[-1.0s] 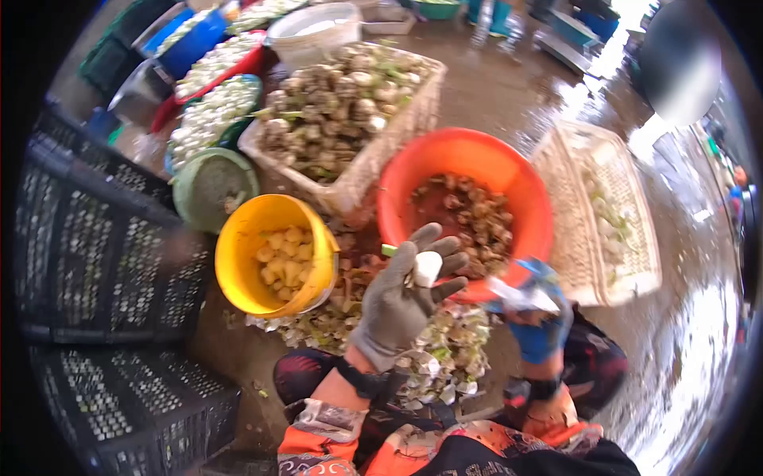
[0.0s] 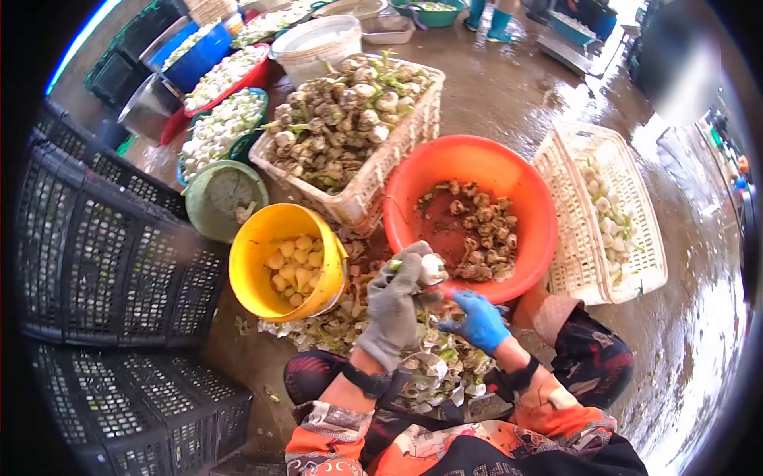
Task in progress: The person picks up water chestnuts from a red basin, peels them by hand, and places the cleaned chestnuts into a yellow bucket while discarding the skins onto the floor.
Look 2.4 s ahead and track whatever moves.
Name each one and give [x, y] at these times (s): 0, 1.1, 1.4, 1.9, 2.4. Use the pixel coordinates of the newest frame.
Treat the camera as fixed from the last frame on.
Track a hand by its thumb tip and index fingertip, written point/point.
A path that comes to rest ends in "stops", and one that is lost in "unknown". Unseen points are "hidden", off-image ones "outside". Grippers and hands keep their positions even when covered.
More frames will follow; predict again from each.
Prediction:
white water chestnut with green stem: [429, 269] [388, 292] [403, 281] [460, 302] [399, 287]
small peeling knife: [438, 313] [444, 263] [432, 296] [457, 308] hidden
left hand: [412, 257]/[423, 249] [362, 272]/[377, 239] [392, 273]/[395, 241] [459, 284]/[458, 257] [384, 259]/[393, 233]
right hand: [447, 310]/[451, 288] [447, 255]/[443, 259] [436, 286]/[429, 271] [458, 303]/[461, 305] [438, 286]/[433, 267]

